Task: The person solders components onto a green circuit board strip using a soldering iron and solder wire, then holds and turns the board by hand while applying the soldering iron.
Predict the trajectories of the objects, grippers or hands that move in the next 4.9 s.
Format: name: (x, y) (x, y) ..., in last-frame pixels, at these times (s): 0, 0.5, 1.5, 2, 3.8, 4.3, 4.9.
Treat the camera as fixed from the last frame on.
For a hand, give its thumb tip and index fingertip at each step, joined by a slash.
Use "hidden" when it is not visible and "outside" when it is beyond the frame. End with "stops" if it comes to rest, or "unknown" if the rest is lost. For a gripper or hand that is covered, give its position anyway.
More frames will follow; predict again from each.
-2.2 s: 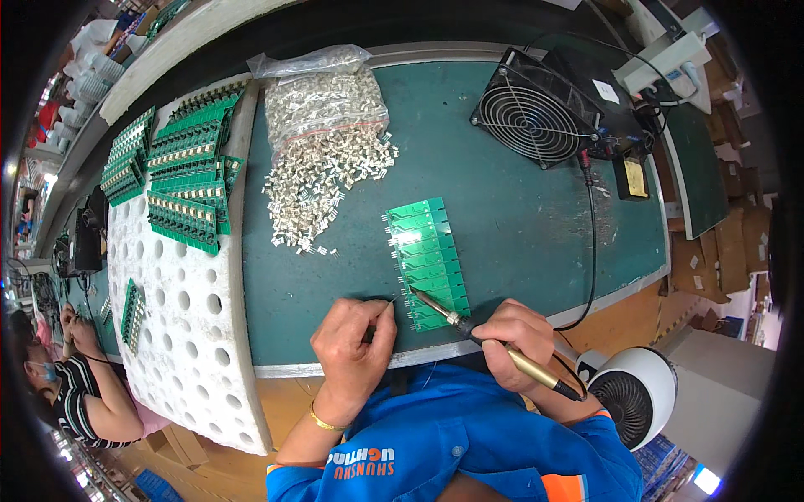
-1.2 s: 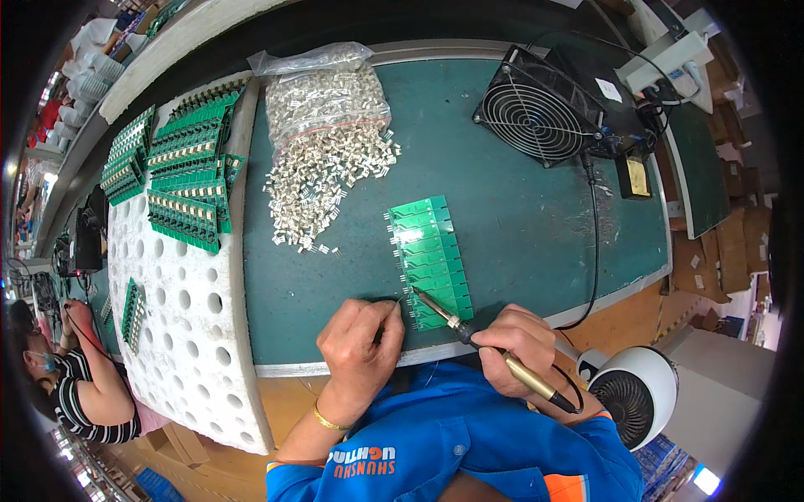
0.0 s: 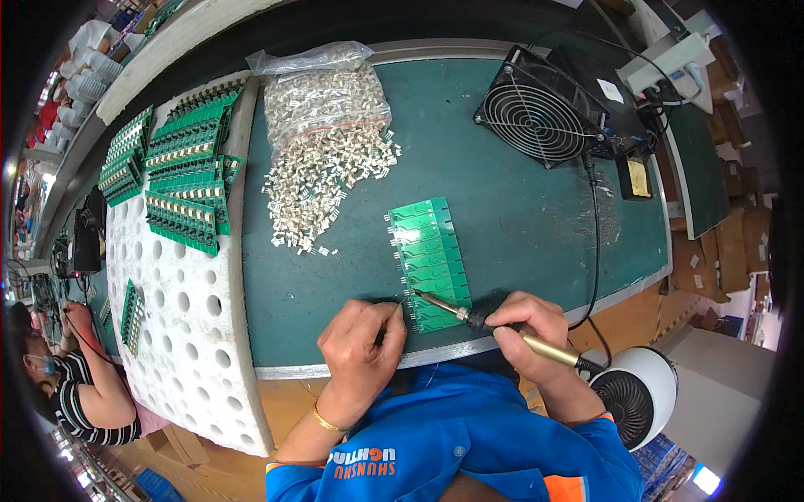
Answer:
soldering iron with gold handle: (502, 329) (485, 363) (482, 363) (471, 371) (509, 330) (508, 328) (487, 366)
right hand: (491, 333)/(493, 320) (463, 370)/(479, 349) (460, 377)/(476, 352) (443, 389)/(465, 360) (491, 332)/(497, 319) (492, 330)/(495, 318) (472, 365)/(484, 355)

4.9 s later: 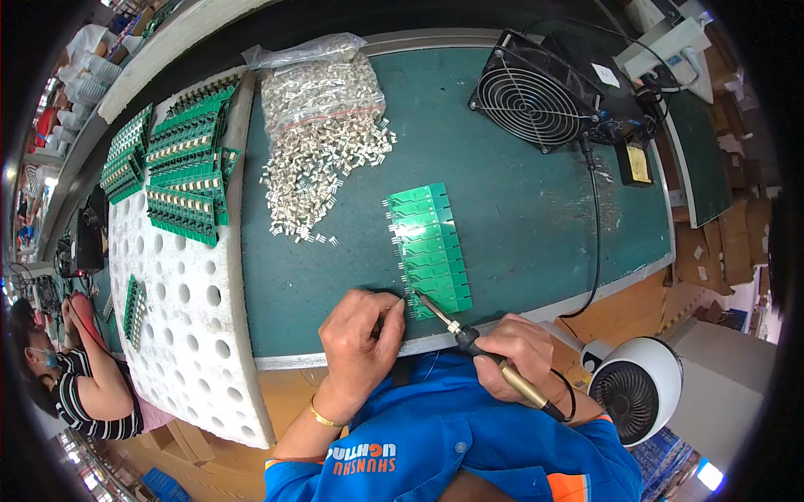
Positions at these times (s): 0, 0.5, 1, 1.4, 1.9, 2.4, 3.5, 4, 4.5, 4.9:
soldering iron with gold handle: (487, 354) (487, 359) (485, 361) (477, 364) (478, 364) (478, 367) (498, 351) (505, 331) (503, 336) (501, 343)
right hand: (472, 353)/(483, 342) (465, 378)/(484, 346) (461, 381)/(480, 346) (451, 384)/(472, 352) (453, 385)/(474, 353) (451, 386)/(472, 355) (483, 350)/(493, 338) (492, 328)/(497, 318) (490, 334)/(496, 322) (487, 341)/(495, 328)

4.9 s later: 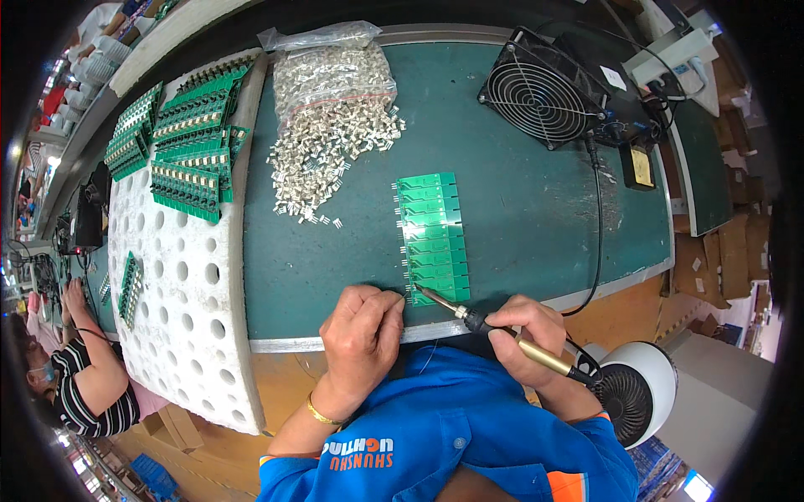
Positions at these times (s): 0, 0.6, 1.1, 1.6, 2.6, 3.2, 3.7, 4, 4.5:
soldering iron with gold handle: (500, 334) (500, 334) (498, 336) (479, 363) (478, 364) (478, 365) (483, 364) (489, 358) (494, 359)
thin solder wire: (403, 297) (405, 298) (405, 298) (407, 299) (407, 302) (408, 301) (399, 302) (387, 304) (397, 313)
left hand: (396, 301)/(395, 299) (395, 303)/(396, 301) (397, 301)/(398, 300) (399, 306)/(401, 301) (397, 308)/(400, 304) (398, 307)/(400, 302) (391, 308)/(389, 306) (382, 310)/(374, 311) (388, 319)/(388, 315)
right hand: (487, 332)/(495, 319) (487, 333)/(494, 321) (485, 336)/(494, 322) (450, 379)/(476, 347) (449, 387)/(475, 352) (450, 389)/(476, 352) (458, 386)/(481, 355) (469, 379)/(489, 348) (478, 363)/(491, 348)

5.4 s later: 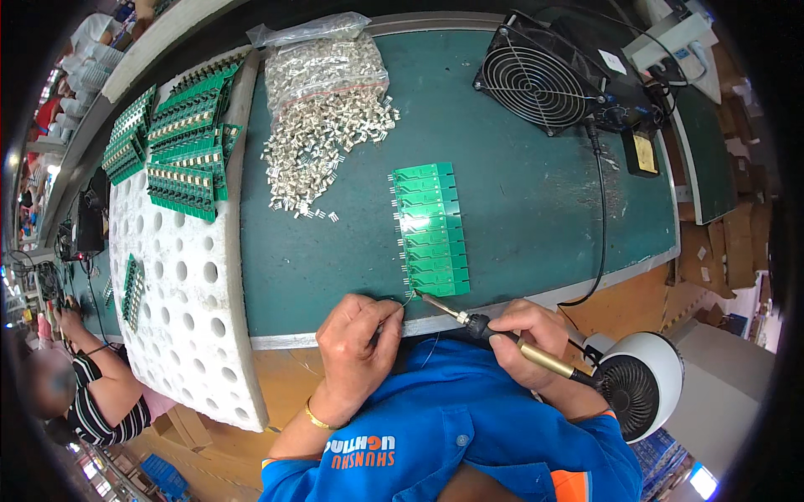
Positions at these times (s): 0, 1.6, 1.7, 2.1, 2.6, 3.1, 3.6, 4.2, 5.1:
soldering iron with gold handle: (502, 339) (487, 362) (488, 362) (488, 366) (485, 368) (489, 363) stops
right hand: (485, 340)/(497, 325) (462, 377)/(483, 349) (462, 378)/(483, 349) (461, 382)/(481, 352) (460, 380)/(477, 355) (466, 372)/(483, 351) (468, 368)/(480, 352) (471, 368)/(483, 355) (465, 378)/(487, 347)

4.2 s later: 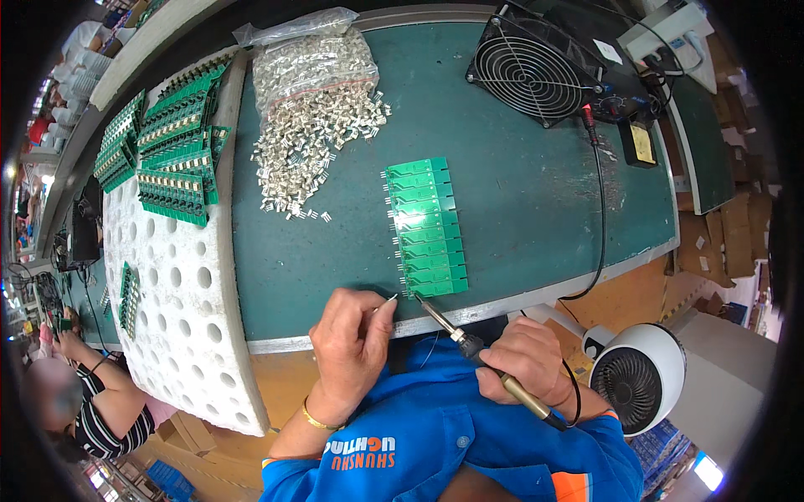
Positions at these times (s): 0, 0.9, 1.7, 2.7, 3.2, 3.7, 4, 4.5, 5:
soldering iron with gold handle: (487, 363) (492, 361) (495, 362) (496, 361) (512, 329) (501, 290) (501, 287) (473, 263) (476, 262)
thin solder wire: (391, 299) (398, 295) (387, 296) (385, 303) (368, 294) (382, 243) (382, 238) (374, 227) (375, 231)
left hand: (390, 301)/(380, 307) (389, 302)/(391, 295) (379, 299)/(375, 299) (391, 301)/(387, 283) (375, 294)/(370, 284) (374, 246)/(370, 247) (374, 245)/(370, 243) (368, 231)/(362, 232) (381, 232)/(367, 221)
right hand: (472, 366)/(484, 354) (466, 378)/(488, 345) (475, 372)/(493, 348) (478, 363)/(493, 348) (501, 329)/(513, 310) (485, 285)/(497, 270) (485, 285)/(494, 267) (450, 313)/(452, 260) (459, 316)/(458, 258)

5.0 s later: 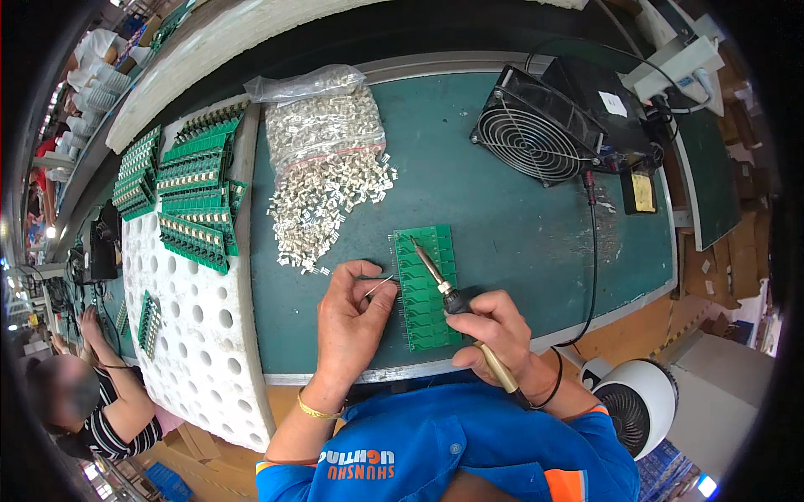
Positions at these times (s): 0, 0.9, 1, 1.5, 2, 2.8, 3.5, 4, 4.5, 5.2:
soldering iron with gold handle: (469, 321) (486, 345) (486, 345) (465, 312) (459, 318) (462, 316) (463, 316) (478, 318) (481, 351) (479, 345)
left hand: (386, 285)/(374, 274) (394, 293)/(379, 275) (395, 293)/(380, 276) (398, 293)/(383, 279) (399, 293)/(385, 280) (396, 293)/(382, 273) (399, 292)/(388, 267) (384, 294)/(375, 279) (382, 292)/(377, 294) (386, 292)/(381, 294)
right hand: (450, 368)/(453, 316) (473, 385)/(469, 343) (472, 383)/(469, 343) (455, 357)/(448, 313) (435, 359)/(442, 318) (439, 352)/(445, 315) (440, 350)/(447, 314) (462, 356)/(467, 316) (463, 355)/(467, 335) (460, 348)/(466, 329)

